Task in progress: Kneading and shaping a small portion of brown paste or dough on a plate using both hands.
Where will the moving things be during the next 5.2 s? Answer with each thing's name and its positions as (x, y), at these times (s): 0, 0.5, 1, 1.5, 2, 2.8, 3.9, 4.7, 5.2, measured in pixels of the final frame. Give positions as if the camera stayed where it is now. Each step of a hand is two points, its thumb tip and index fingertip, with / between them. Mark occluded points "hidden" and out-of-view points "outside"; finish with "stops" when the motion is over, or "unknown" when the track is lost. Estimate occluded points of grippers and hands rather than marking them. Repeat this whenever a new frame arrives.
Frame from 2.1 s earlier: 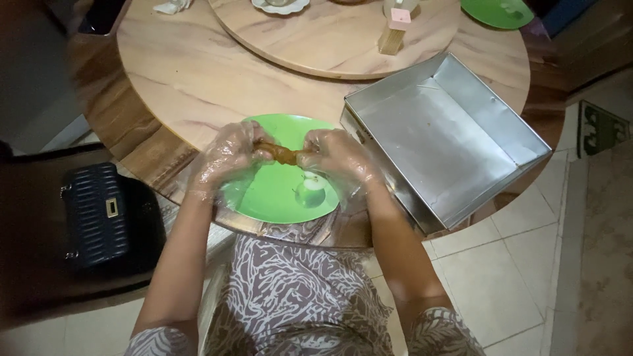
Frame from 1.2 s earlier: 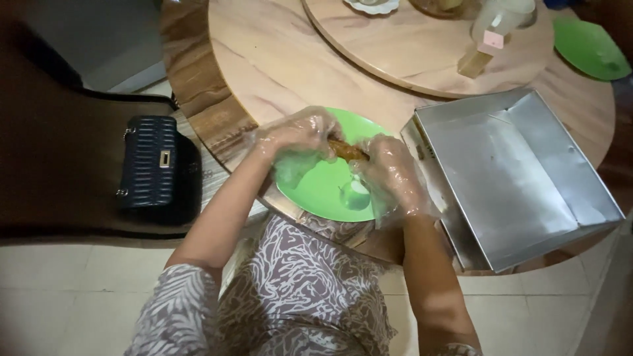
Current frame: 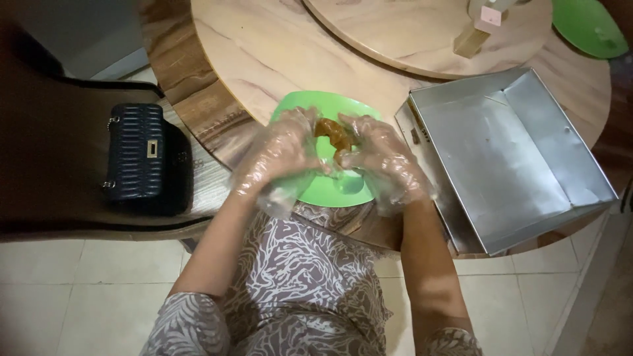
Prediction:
left hand: (328, 179)/(312, 133) (325, 155)/(327, 135) (324, 146)/(326, 132) (318, 144)/(319, 132) (329, 148)/(321, 137) (314, 145)/(323, 139) (329, 152)/(337, 136) (322, 149)/(330, 134) (334, 150)/(332, 139)
right hand: (335, 144)/(338, 124) (325, 163)/(330, 120) (348, 149)/(340, 136) (340, 155)/(338, 144) (325, 155)/(334, 145) (355, 150)/(359, 145) (328, 146)/(338, 135) (334, 152)/(337, 134) (350, 148)/(348, 134)

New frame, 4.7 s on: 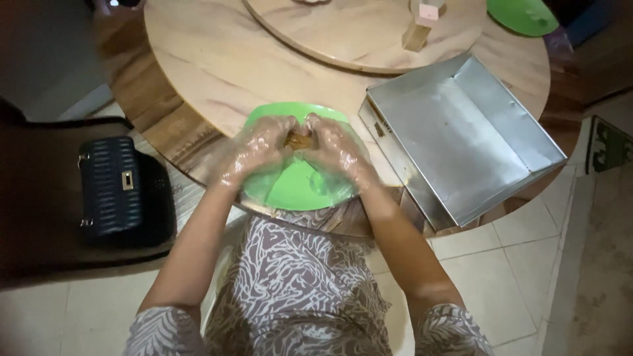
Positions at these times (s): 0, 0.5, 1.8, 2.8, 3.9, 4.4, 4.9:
brown dough: (299, 141) (303, 141) (312, 149) (293, 151) (298, 148) (307, 150) (297, 140)
left hand: (291, 153)/(297, 139) (301, 153)/(299, 142) (305, 153)/(303, 144) (307, 140)/(301, 128) (282, 155)/(283, 152) (294, 154)/(288, 148) (291, 152)/(295, 141)
right hand: (303, 154)/(303, 137) (316, 148)/(313, 136) (319, 162)/(322, 157) (310, 161)/(312, 153) (320, 151)/(319, 147) (317, 163)/(317, 150) (315, 154)/(317, 142)

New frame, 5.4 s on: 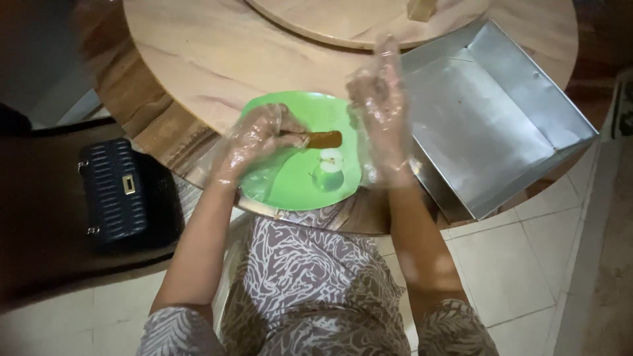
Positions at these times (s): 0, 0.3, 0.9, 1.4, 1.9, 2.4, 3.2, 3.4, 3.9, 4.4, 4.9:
brown dough: (318, 139) (303, 140) (299, 142) (290, 142) (291, 142) (295, 143) (286, 139) (286, 136) (288, 136) (288, 138) (309, 151)
left hand: (306, 146)/(303, 138) (295, 135)/(297, 128) (288, 156)/(288, 137) (281, 151)/(273, 144) (292, 137)/(296, 134) (287, 137)/(294, 124) (288, 161)/(285, 137) (292, 154)/(288, 135) (289, 149)/(291, 128) (269, 140)/(271, 135) (303, 150)/(301, 134)
right hand: (347, 89)/(355, 76) (318, 133)/(324, 135) (309, 145)/(312, 131) (302, 148)/(300, 139) (295, 136)/(303, 134) (297, 139)/(297, 131) (299, 149)/(299, 147) (291, 143)/(303, 148) (314, 131)/(318, 123) (316, 129)/(320, 117) (302, 144)/(309, 138)

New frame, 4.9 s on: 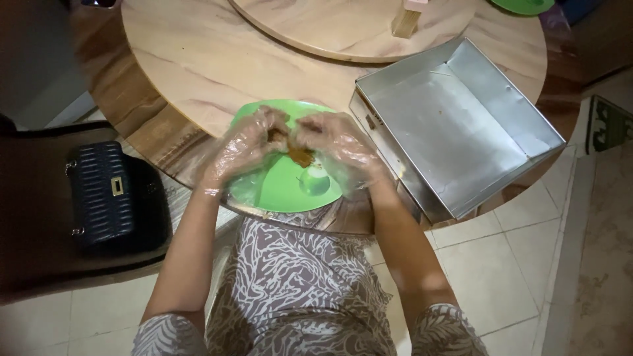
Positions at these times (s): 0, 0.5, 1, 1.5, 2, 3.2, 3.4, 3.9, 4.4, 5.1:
brown dough: (297, 151) (286, 140) (282, 144) (288, 141) (282, 133) (293, 127) (292, 131) (292, 144) (274, 139) (294, 143)
left hand: (291, 150)/(290, 135) (296, 145)/(289, 135) (274, 158)/(272, 133) (278, 149)/(273, 143) (281, 140)/(282, 140) (280, 146)/(279, 127) (289, 145)/(290, 122) (291, 146)/(292, 139) (271, 154)/(271, 137) (282, 146)/(287, 138)
right hand: (291, 144)/(298, 139) (297, 152)/(296, 142) (305, 162)/(303, 150) (304, 156)/(307, 146) (288, 143)/(295, 149) (301, 147)/(301, 118) (305, 140)/(302, 130) (293, 146)/(296, 140) (281, 148)/(286, 144) (307, 156)/(316, 152)

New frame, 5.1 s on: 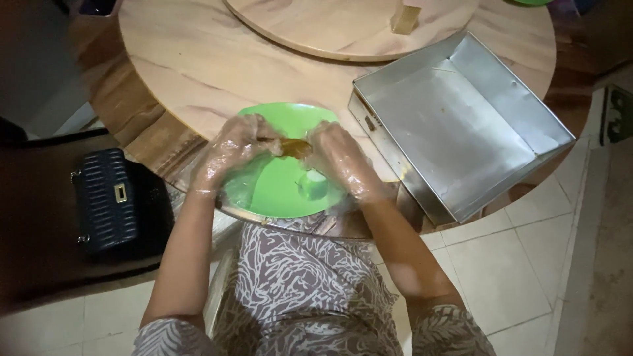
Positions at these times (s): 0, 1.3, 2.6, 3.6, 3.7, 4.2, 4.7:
left hand: (279, 153)/(284, 144) (286, 155)/(288, 142) (290, 164)/(284, 151) (286, 161)/(284, 145) (277, 163)/(281, 145) (280, 157)/(283, 146) (283, 167)/(280, 150)
right hand: (305, 162)/(314, 157) (291, 154)/(299, 155) (286, 148)/(294, 151) (287, 155)/(293, 147) (284, 162)/(294, 143) (289, 152)/(289, 143) (291, 152)/(294, 133)

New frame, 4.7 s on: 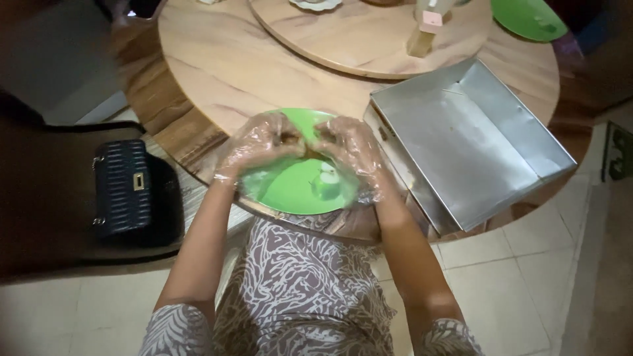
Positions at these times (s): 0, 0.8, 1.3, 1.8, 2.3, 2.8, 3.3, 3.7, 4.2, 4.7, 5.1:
left hand: (303, 160)/(300, 146) (298, 151)/(296, 140) (299, 145)/(298, 142) (302, 152)/(301, 146) (286, 147)/(293, 133) (287, 150)/(280, 149) (300, 135)/(294, 129) (299, 140)/(295, 135) (296, 149)/(297, 138) (302, 155)/(301, 149) (292, 159)/(290, 145)
right hand: (311, 147)/(315, 131) (311, 150)/(311, 150) (311, 147)/(315, 143) (317, 155)/(319, 154) (326, 169)/(325, 150) (330, 140)/(328, 137) (321, 156)/(325, 143) (323, 156)/(318, 148) (318, 150)/(321, 142) (309, 140)/(309, 154) (313, 149)/(329, 153)

